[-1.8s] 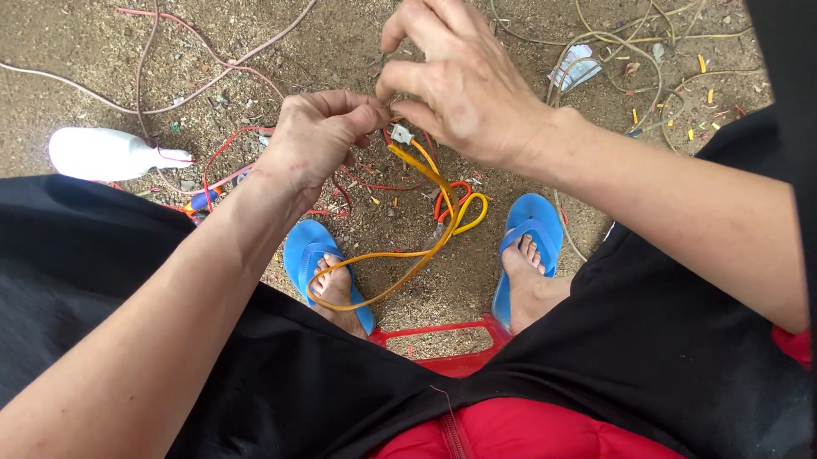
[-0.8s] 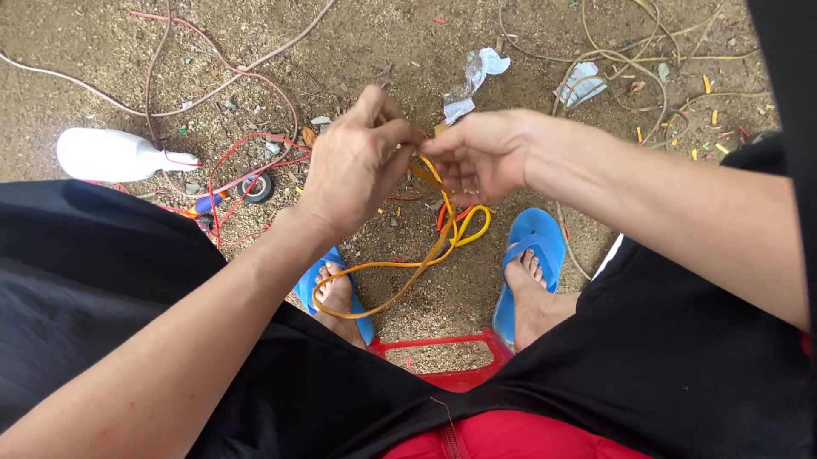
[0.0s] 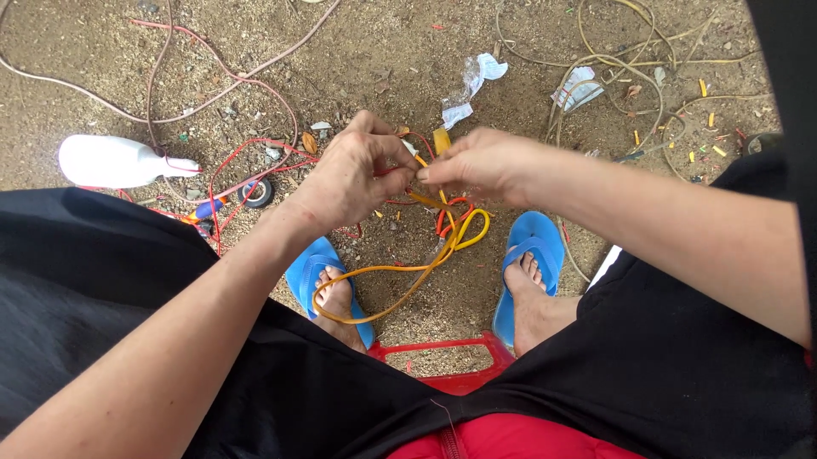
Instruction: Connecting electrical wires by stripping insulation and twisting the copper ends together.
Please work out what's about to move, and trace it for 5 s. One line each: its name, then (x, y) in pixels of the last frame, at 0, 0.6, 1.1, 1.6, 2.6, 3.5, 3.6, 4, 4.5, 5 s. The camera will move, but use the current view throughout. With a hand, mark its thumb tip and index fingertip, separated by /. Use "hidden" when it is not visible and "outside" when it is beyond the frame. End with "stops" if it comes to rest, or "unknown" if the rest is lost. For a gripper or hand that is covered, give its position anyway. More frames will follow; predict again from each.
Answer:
yellow and red wire bundle with white connector: (449, 217) (451, 218) (447, 212) (450, 224) (450, 222) (446, 216) (446, 215) (449, 215) (424, 238) (448, 218)
left hand: (405, 172)/(413, 171) (398, 152)/(410, 147) (408, 140)/(411, 137) (416, 140)/(423, 126) (393, 159)/(393, 159) (397, 142)/(398, 142) (398, 138)/(396, 145) (397, 144)/(398, 143) (398, 122)/(397, 116) (388, 130)/(389, 146)
right hand: (420, 172)/(431, 178) (401, 139)/(373, 111) (426, 149)/(425, 111) (425, 142)/(423, 143) (407, 165)/(411, 149) (414, 147)/(426, 110) (413, 147)/(417, 122) (401, 138)/(412, 131) (404, 136)/(407, 143) (402, 164)/(407, 129)

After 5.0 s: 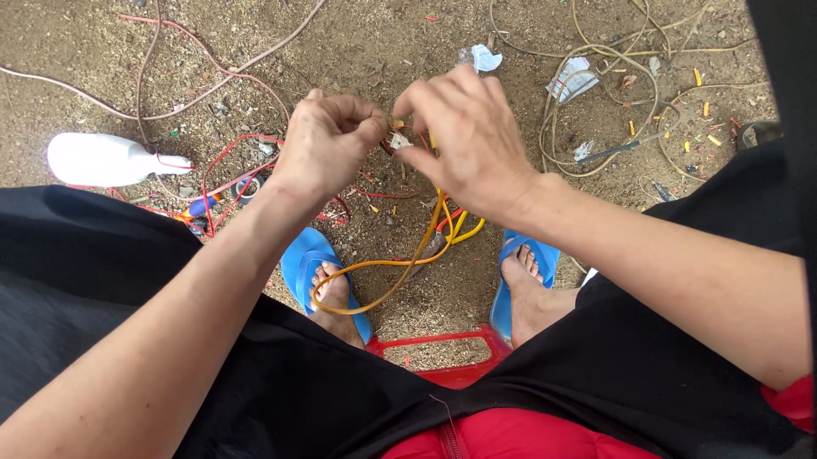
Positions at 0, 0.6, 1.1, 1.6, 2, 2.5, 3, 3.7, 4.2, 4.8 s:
yellow and red wire bundle with white connector: (444, 209) (449, 214) (447, 210) (446, 210) (444, 207) (445, 208) (446, 209) (449, 209) (445, 231) (447, 210)
left hand: (382, 121)/(383, 137) (377, 153)/(383, 151) (405, 154)/(408, 148) (400, 149)/(404, 152) (387, 136)/(390, 134) (394, 156)/(391, 145) (390, 145)/(394, 143) (401, 146)/(409, 142) (411, 146)/(414, 138) (404, 141)/(402, 140)
right hand: (396, 155)/(401, 119) (382, 152)/(390, 142) (397, 124)/(406, 100) (407, 114)/(410, 113) (397, 138)/(392, 120) (386, 135)/(394, 129) (410, 141)/(413, 149) (418, 144)/(422, 151) (420, 141)/(425, 160) (414, 152)/(413, 124)

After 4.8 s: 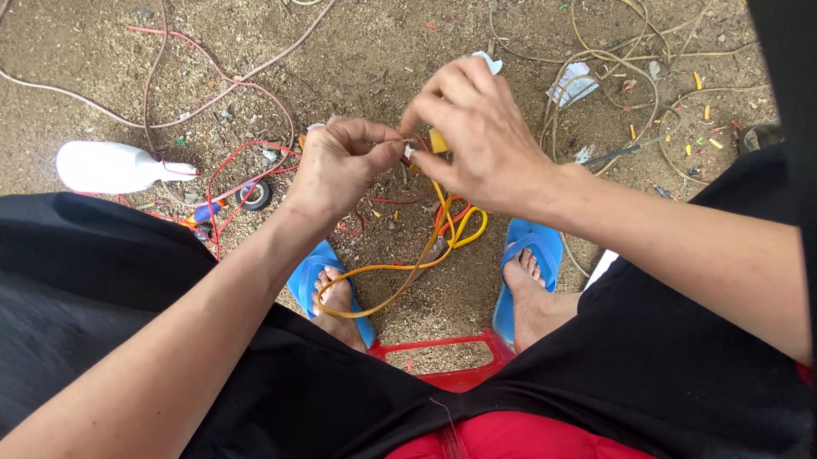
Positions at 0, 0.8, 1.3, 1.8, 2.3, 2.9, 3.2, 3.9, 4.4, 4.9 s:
yellow and red wire bundle with white connector: (447, 214) (448, 217) (433, 228) (403, 203) (398, 201) (406, 202) (401, 203) (410, 203) stops
left hand: (404, 146)/(402, 146) (409, 147)/(412, 141) (395, 147)/(401, 142) (332, 146)/(337, 143) (350, 142)/(351, 144) (355, 154)/(361, 155) (356, 158)/(367, 162) (365, 164)/(376, 165) (367, 150)/(368, 145) (372, 153)/(377, 150)
right hand: (413, 157)/(412, 130) (418, 149)/(425, 154) (405, 153)/(410, 166) (346, 142)/(348, 126) (357, 134)/(363, 129) (388, 161)/(383, 165) (387, 167)/(386, 174) (392, 170)/(393, 177) (372, 138)/(377, 130) (381, 137)/(378, 140)

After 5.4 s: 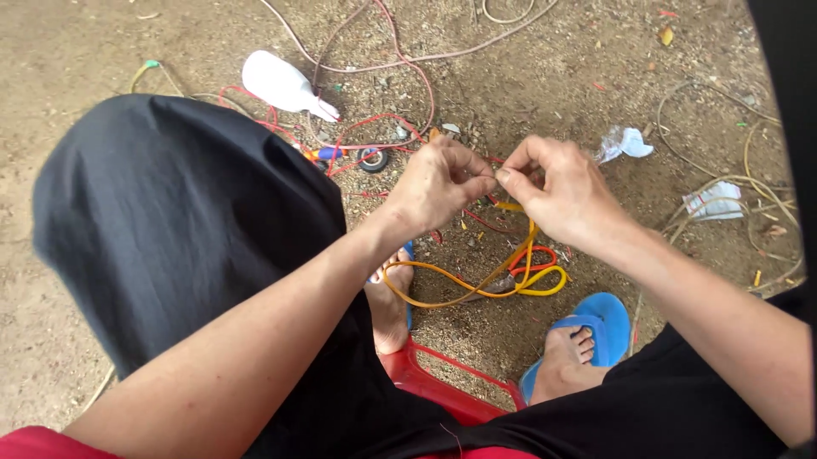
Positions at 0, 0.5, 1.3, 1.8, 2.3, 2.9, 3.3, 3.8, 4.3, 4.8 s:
yellow and red wire bundle with white connector: (530, 237) (533, 236) (529, 241) (534, 235) (535, 237) (531, 247) (538, 240) (549, 249) (564, 252) (576, 250)
left hand: (489, 182)/(494, 177) (491, 176)/(495, 174) (493, 183)/(497, 180) (505, 184)/(514, 185) (523, 176)/(531, 170) (515, 182)/(529, 182) (535, 162)/(542, 167) (553, 186)/(554, 190) (588, 192)/(595, 189) (606, 164)/(617, 170)
right hand: (510, 175)/(507, 178) (521, 179)/(510, 178) (528, 187)/(519, 192) (522, 195)/(512, 204) (528, 175)/(519, 185) (534, 180)/(527, 187) (546, 161)/(540, 170) (577, 171)/(574, 188) (590, 205)/(598, 216) (668, 143)/(607, 183)

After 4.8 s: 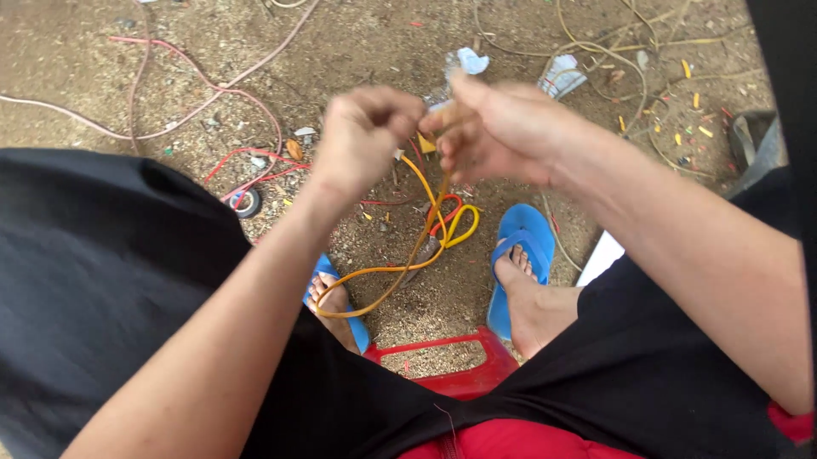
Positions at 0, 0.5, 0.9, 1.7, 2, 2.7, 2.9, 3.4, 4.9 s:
yellow and red wire bundle with white connector: (434, 207) (429, 203) (408, 230) (408, 244) (408, 247) (417, 237) (417, 236) (412, 246) (426, 250)
left hand: (414, 115)/(425, 116) (374, 127)/(378, 120) (352, 150)/(360, 135) (338, 152)/(358, 137) (357, 165)/(366, 158) (358, 159)/(369, 163) (357, 163)/(369, 162) (362, 172)/(374, 172) (388, 202)/(397, 204)
right hand: (449, 69)/(424, 132) (405, 112)/(387, 97) (360, 138)/(361, 128) (366, 114)/(370, 119) (362, 138)/(372, 142) (362, 143)/(369, 157) (382, 167)/(357, 134) (369, 177)/(366, 164) (413, 198)/(417, 209)

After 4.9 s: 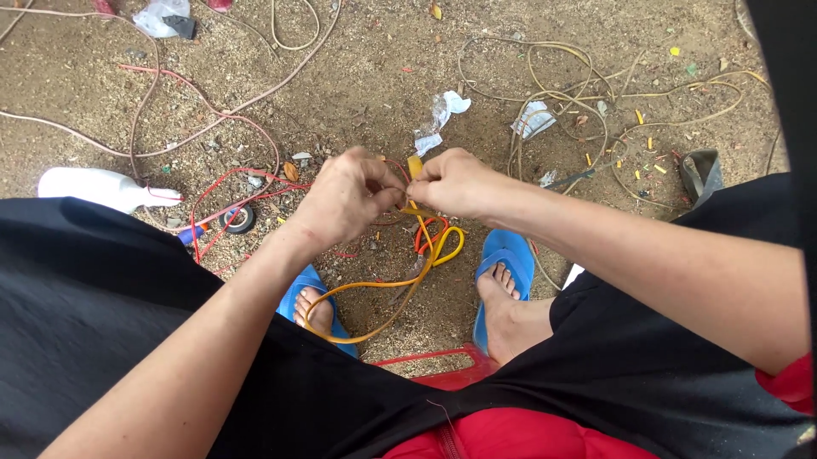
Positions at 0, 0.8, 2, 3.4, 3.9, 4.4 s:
yellow and red wire bundle with white connector: (425, 236) (417, 226) (419, 221) (421, 225) (411, 252) (413, 268)
left hand: (393, 191)/(400, 193) (396, 173)/(402, 178) (375, 154)/(377, 155) (387, 177)/(390, 171) (378, 191)/(386, 191) (385, 202)/(387, 200)
right hand: (414, 188)/(417, 201) (413, 184)/(413, 190) (379, 153)/(384, 139) (400, 162)/(401, 163) (386, 192)/(392, 201) (387, 192)/(393, 202)

